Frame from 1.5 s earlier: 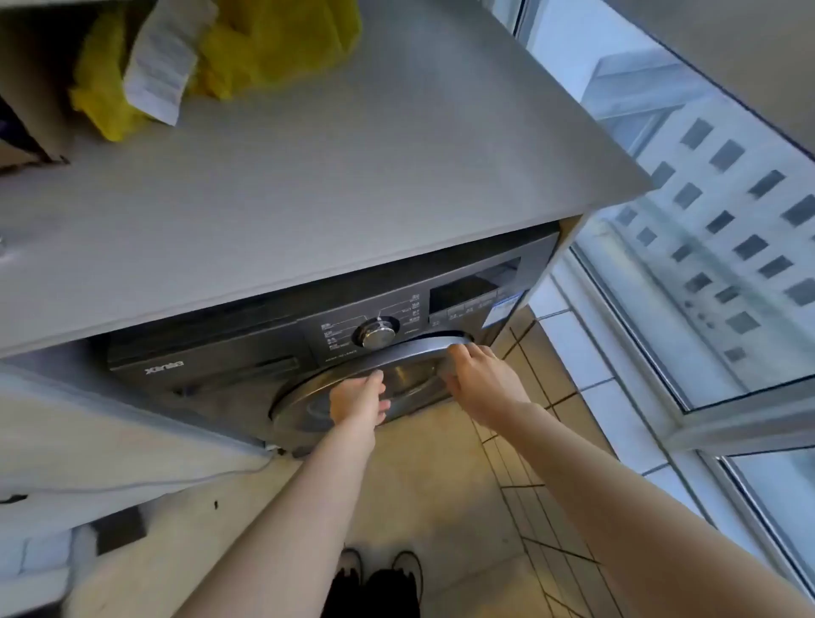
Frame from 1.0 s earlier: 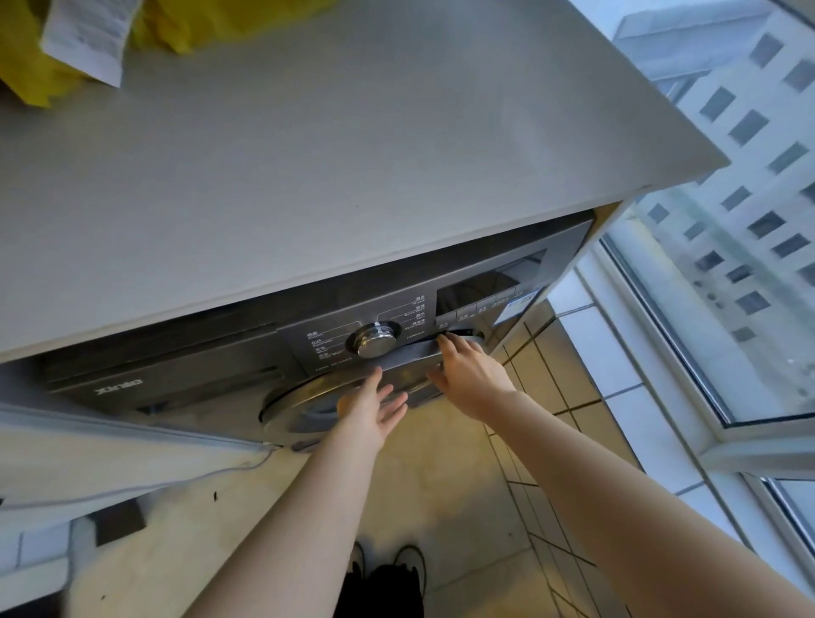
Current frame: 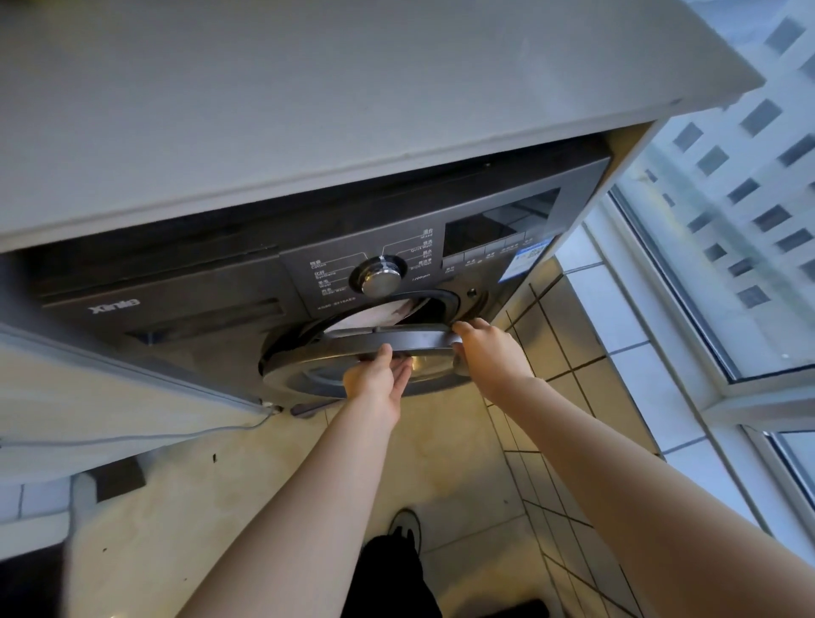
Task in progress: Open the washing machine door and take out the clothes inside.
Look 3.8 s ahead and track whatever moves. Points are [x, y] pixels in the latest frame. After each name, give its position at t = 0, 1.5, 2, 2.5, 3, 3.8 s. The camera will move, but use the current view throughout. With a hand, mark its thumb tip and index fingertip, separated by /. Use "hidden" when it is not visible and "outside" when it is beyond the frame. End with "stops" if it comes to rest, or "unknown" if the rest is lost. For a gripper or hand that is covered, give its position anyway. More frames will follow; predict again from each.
round washing machine door: [369, 367] [296, 532] [265, 533] [258, 544] [254, 500] [254, 500]
left hand: [392, 349]/[397, 359] [237, 530]/[242, 511] [193, 537]/[200, 524] [245, 489]/[247, 461] [352, 395]/[341, 368] [343, 330]/[343, 319]
right hand: [462, 352]/[456, 326] outside/[286, 577] outside/[253, 576] [343, 524]/[358, 484] [399, 392]/[403, 361] [375, 316]/[356, 296]

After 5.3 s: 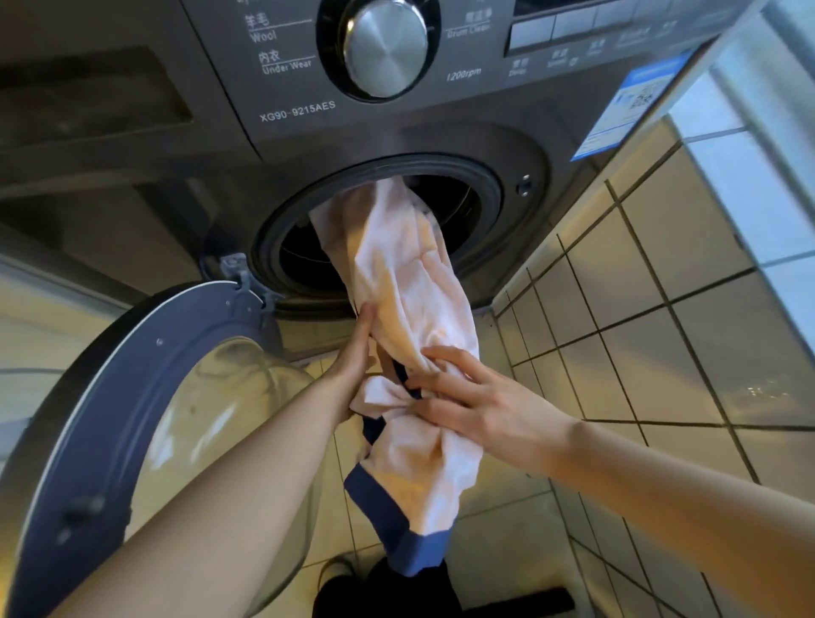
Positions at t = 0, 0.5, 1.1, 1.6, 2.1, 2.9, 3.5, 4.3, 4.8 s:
pale pink cloth with navy trim: [410, 363] [407, 356] [352, 329] [350, 352] [365, 350] [364, 353] [359, 354] [380, 358] [370, 358]
left hand: [372, 296]/[397, 330] [425, 338]/[401, 342] [327, 352]/[339, 351] [323, 364]/[341, 362] [358, 384]/[347, 380] [347, 383]/[343, 385] [324, 385]/[320, 384] [384, 374]/[361, 379] [358, 385]/[347, 374]
right hand: [439, 414]/[415, 403] [421, 440]/[406, 447] [434, 305]/[457, 287] [394, 320]/[407, 329] [405, 324]/[401, 330] [419, 388]/[413, 362] [424, 301]/[371, 353] [356, 443]/[350, 401] [454, 329]/[478, 342]

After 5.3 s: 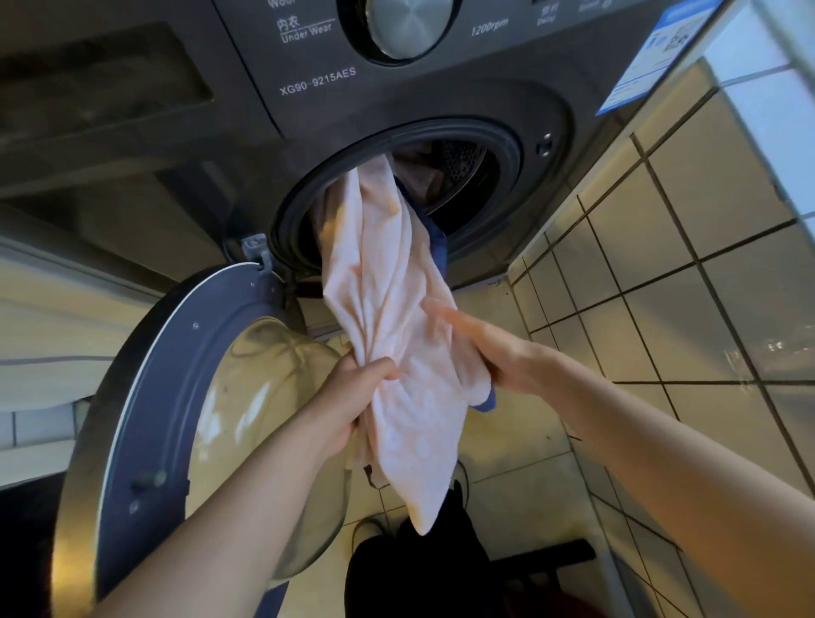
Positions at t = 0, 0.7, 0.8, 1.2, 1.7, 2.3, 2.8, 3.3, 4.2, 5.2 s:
pale pink cloth with navy trim: [401, 334] [402, 329] [397, 328] [395, 338] [381, 331] [417, 321] [425, 319] [399, 292] [384, 339] [390, 324]
left hand: [401, 376]/[403, 357] [432, 332]/[423, 342] [426, 358]/[399, 352] [411, 381]/[395, 347] [424, 409]/[384, 366] [429, 367]/[417, 394] [400, 285]/[427, 317] [448, 319]/[432, 324] [385, 421]/[366, 351] [326, 416]/[358, 352]
right hand: [428, 309]/[414, 325] [428, 437]/[419, 362] [407, 451]/[395, 386] [433, 311]/[430, 359] [368, 325]/[373, 334] [425, 335]/[436, 309] [432, 333]/[447, 306] [421, 401]/[430, 351] [416, 346]/[412, 344] [456, 331]/[415, 325]

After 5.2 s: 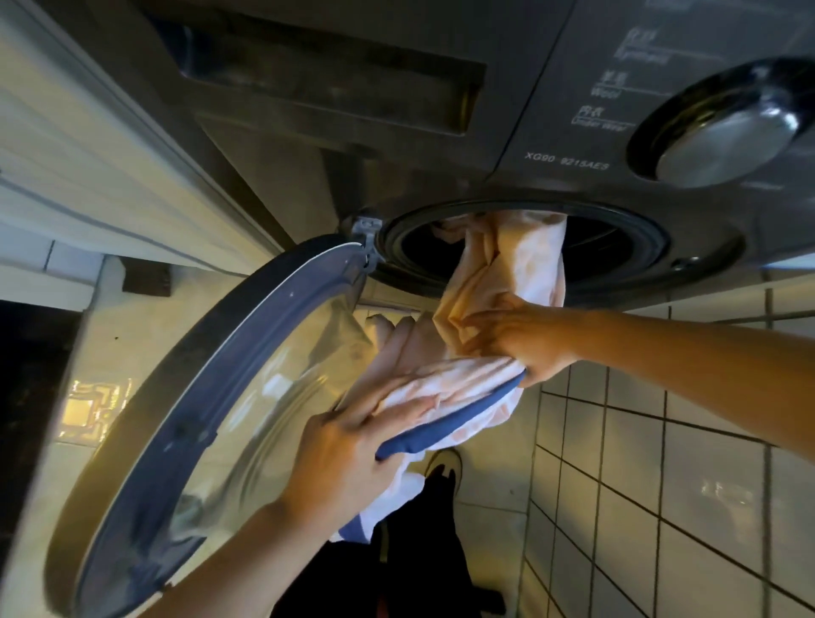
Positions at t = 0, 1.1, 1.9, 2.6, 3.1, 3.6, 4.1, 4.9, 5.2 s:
pale pink cloth with navy trim: [458, 363] [438, 361] [403, 381] [409, 359] [412, 364] [405, 361] [379, 384] [377, 376] [402, 378]
left hand: [377, 435]/[433, 391] [453, 447]/[433, 337] [368, 446]/[352, 427] [363, 420]/[412, 362] [366, 407]/[362, 364] [415, 444]/[386, 335] [340, 460]/[336, 411] [328, 430]/[316, 380] [354, 386]/[352, 342]
right hand: [508, 391]/[470, 362] [435, 417]/[446, 353] [437, 403]/[383, 341] [481, 269]/[491, 248] [455, 406]/[434, 333] [401, 429]/[402, 369] [422, 428]/[381, 355] [479, 334]/[453, 295] [507, 371]/[472, 300]

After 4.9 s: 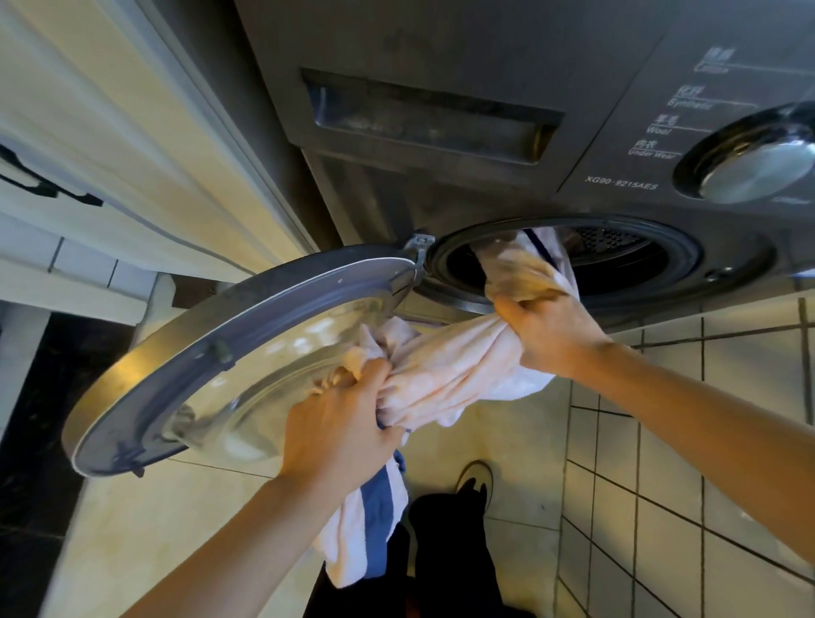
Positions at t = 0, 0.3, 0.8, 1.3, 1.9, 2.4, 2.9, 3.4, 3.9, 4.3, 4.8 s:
pale pink cloth with navy trim: [433, 376] [456, 378] [460, 382] [441, 384] [451, 382] [454, 379] [433, 388] [458, 381] [462, 367] [440, 389] [412, 394]
left hand: [394, 422]/[383, 376] [410, 385]/[408, 345] [424, 398]/[414, 343] [436, 409]/[401, 342] [469, 347]/[410, 349] [436, 361]/[407, 345] [405, 364]/[391, 335] [412, 362]/[375, 337] [449, 388]/[398, 327] [430, 393]/[382, 331] [483, 363]/[360, 327]
right hand: [524, 339]/[498, 303] [552, 372]/[521, 306] [502, 379]/[477, 356] [452, 406]/[459, 344] [449, 416]/[475, 349] [495, 413]/[469, 325] [479, 385]/[450, 344] [543, 374]/[526, 347] [597, 339]/[585, 292] [494, 399]/[518, 321] [491, 418]/[481, 304]

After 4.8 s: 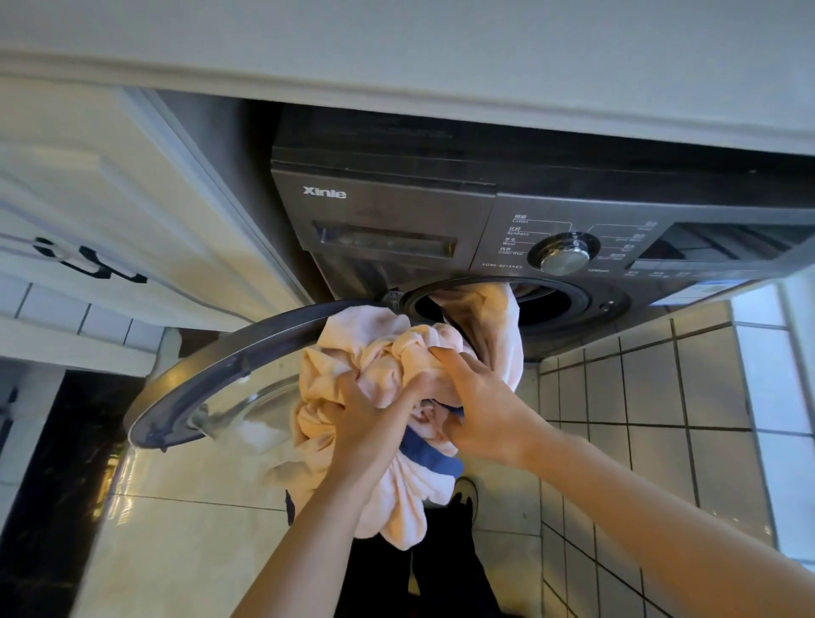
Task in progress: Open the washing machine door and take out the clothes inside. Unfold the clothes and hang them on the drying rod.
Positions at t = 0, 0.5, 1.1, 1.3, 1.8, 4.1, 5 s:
pale pink cloth with navy trim: [388, 401] [378, 408] [364, 407] [354, 411] [347, 404] hidden hidden
left hand: [427, 377]/[353, 362] [392, 361]/[311, 399] [339, 402]/[297, 401] [328, 407]/[283, 403] [303, 401]/[258, 386] unknown
right hand: [438, 412]/[427, 342] [411, 427]/[410, 373] [453, 434]/[417, 350] [440, 425]/[406, 339] [424, 381]/[407, 354] unknown

